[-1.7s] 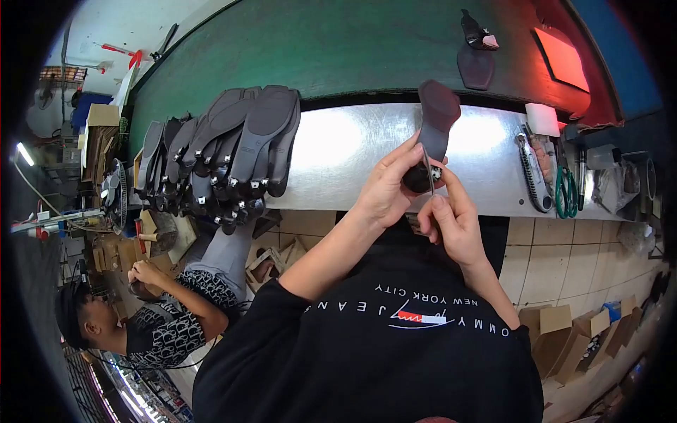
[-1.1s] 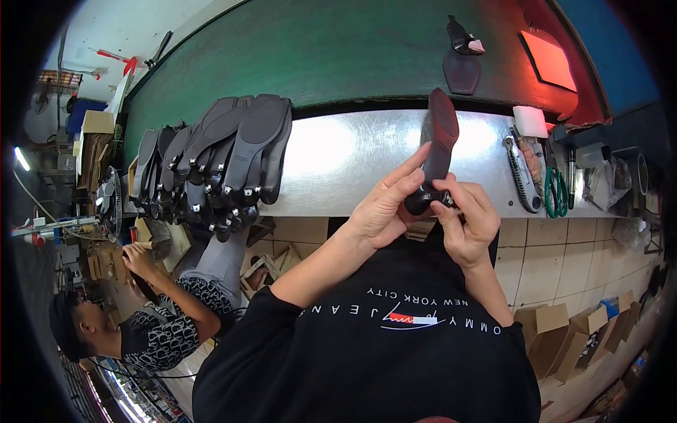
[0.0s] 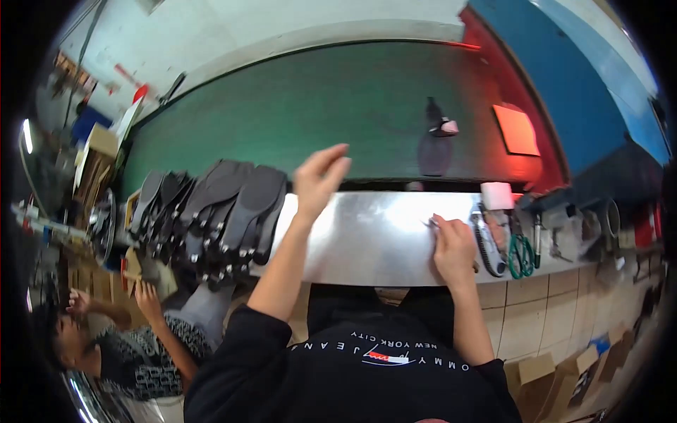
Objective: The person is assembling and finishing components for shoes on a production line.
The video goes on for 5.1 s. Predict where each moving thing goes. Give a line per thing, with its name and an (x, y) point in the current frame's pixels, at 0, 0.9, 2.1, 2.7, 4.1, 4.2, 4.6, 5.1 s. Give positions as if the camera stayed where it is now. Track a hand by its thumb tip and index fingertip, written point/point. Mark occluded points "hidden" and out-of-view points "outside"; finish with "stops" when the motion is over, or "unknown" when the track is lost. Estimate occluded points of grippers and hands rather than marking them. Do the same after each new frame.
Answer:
dark high-heeled shoe sole: (436, 142) (436, 131) (400, 284) (399, 280) (400, 285) (400, 286) (401, 288) (409, 294)
wooden-handled awl: (436, 226) (435, 227) (447, 235) stops
left hand: (346, 162)/(342, 149) (440, 138)/(439, 125) (370, 278)/(375, 257) (367, 264)/(379, 251) (371, 275)/(381, 253) (372, 275)/(382, 255) (375, 277)/(383, 259) (369, 284)/(382, 265)
right hand: (441, 232)/(438, 219) (435, 239)/(443, 214) (407, 304)/(411, 269) (406, 301)/(412, 267) (407, 304)/(412, 272) stops

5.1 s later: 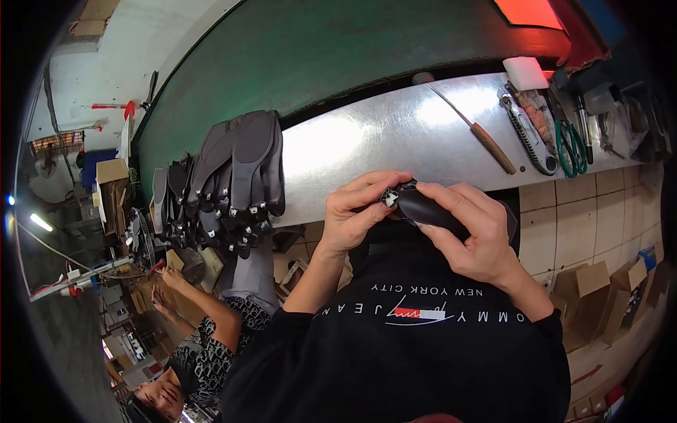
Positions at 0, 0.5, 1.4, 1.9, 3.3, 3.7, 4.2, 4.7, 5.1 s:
dark high-heeled shoe sole: (439, 211) (445, 216) (449, 199) (447, 203) (441, 220) (443, 225) (426, 212) (352, 125) (415, 121)
wooden-handled awl: (474, 128) (474, 128) (474, 128) (474, 128) (474, 128) (474, 128) (474, 128) (482, 130) (403, 192)
left hand: (389, 208)/(398, 181) (389, 216)/(406, 189) (393, 193)/(411, 162) (403, 195)/(413, 163) (398, 204)/(411, 199) (404, 205)/(408, 205) (385, 210)/(388, 204) (317, 163)/(336, 153) (369, 153)/(388, 155)
right hand: (434, 224)/(429, 187) (433, 226)/(430, 193) (430, 207)/(430, 200) (430, 220)/(430, 205) (422, 215)/(436, 215) (420, 215)/(433, 210) (412, 213)/(419, 206) (471, 137)/(465, 124) (412, 200)/(406, 159)

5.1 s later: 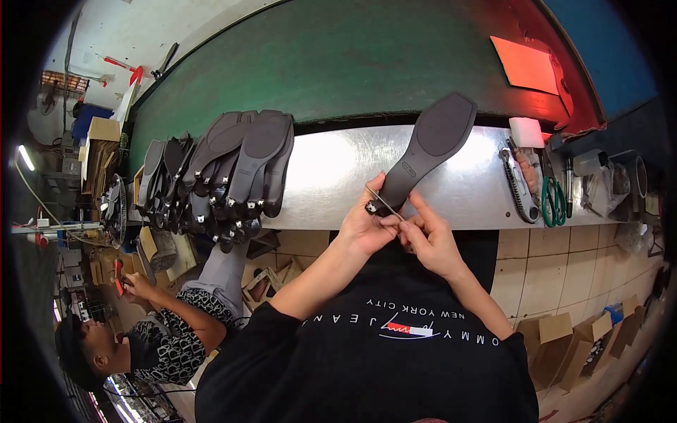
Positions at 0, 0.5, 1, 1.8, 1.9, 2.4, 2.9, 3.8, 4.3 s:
dark high-heeled shoe sole: (420, 157) (431, 165) (433, 169) (414, 118) (350, 92) (173, 177) (165, 172) hidden hidden
wooden-handled awl: (400, 217) (401, 216) (414, 217) (392, 245) (376, 242) (407, 153) (397, 158) (297, 157) (281, 154)
large stack of heeled soles: (241, 172) (241, 172) (241, 172) (241, 172) (241, 172) (241, 172) (241, 172) (235, 175) (227, 175)
left hand: (375, 176)/(391, 182) (364, 168)/(391, 181) (338, 164)/(380, 191) (326, 150)/(362, 165) (267, 155)/(308, 150) (152, 211)/(156, 210) (207, 137)/(200, 130) (189, 146)/(183, 162) (189, 163)/(187, 179)
right hand: (407, 226)/(409, 188) (410, 226)/(405, 196) (416, 220)/(407, 218) (401, 235)/(398, 241) (392, 241)/(391, 246) (413, 157)/(413, 159) (400, 160)/(406, 159) (277, 151)/(287, 163) (262, 151)/(278, 159)

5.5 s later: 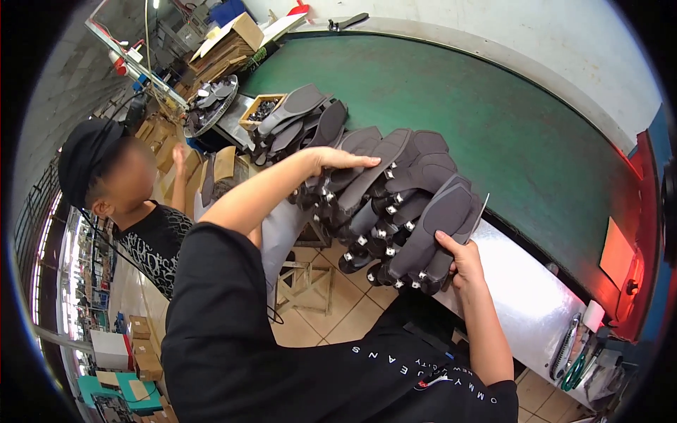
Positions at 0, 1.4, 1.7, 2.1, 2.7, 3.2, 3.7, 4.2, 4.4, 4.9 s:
wooden-handled awl: (470, 237) hidden hidden hidden (508, 244) stops
large stack of heeled soles: (397, 209) (413, 238) (416, 236) (416, 240) (421, 239) (419, 245) (415, 249) (417, 243) stops
left hand: (380, 165)/(361, 168) (392, 204)/(383, 198) (392, 200)/(385, 200) (386, 200)/(384, 203) (382, 199)/(388, 210) (395, 204)/(377, 206) (401, 205)/(379, 203) (397, 203)/(390, 218) (389, 208)/(387, 224) (388, 210)/(387, 212)
right hand: (440, 235)/(441, 238) (466, 267)/(460, 259) (471, 264)/(463, 258) (466, 263)/(460, 255) (467, 265)/(462, 258) stops

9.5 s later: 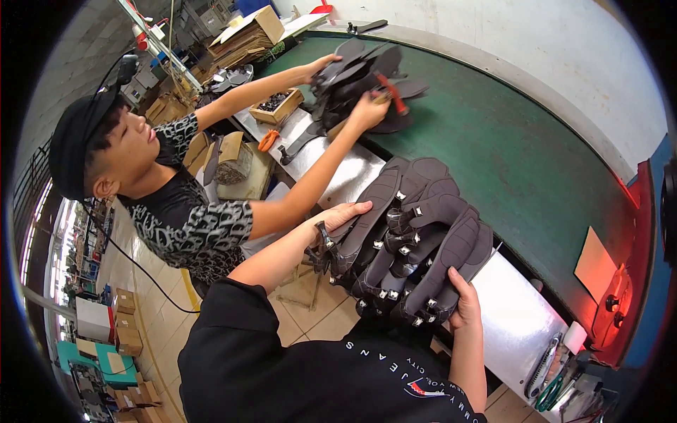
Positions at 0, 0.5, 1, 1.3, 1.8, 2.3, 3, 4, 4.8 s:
wooden-handled awl: (495, 251) (496, 251) (495, 254) (491, 257) (477, 258) (499, 269) (356, 144) (467, 126) (452, 110)
large stack of heeled soles: (407, 241) (409, 241) (407, 240) (412, 239) (402, 235) (418, 251) (310, 135) (347, 142) (347, 142)
smaller bunch of heeled soles: (362, 88) (362, 88) (362, 88) (362, 88) (362, 88) (362, 88) (362, 88) (362, 88) (414, 65)
left hand: (371, 203)/(379, 217) (371, 204)/(380, 216) (373, 200)/(380, 216) (377, 196)/(380, 206) (374, 185)/(370, 199) (380, 217)/(392, 226) (284, 118)/(283, 118) (355, 72)/(340, 87) (410, 77)/(394, 86)
right hand: (453, 268)/(444, 262) (454, 267)/(443, 264) (459, 265)/(445, 262) (463, 260)/(447, 256) (461, 252)/(445, 247) (461, 276)/(451, 271) (341, 145)/(352, 155) (459, 104)/(455, 123) (442, 98)/(444, 113)

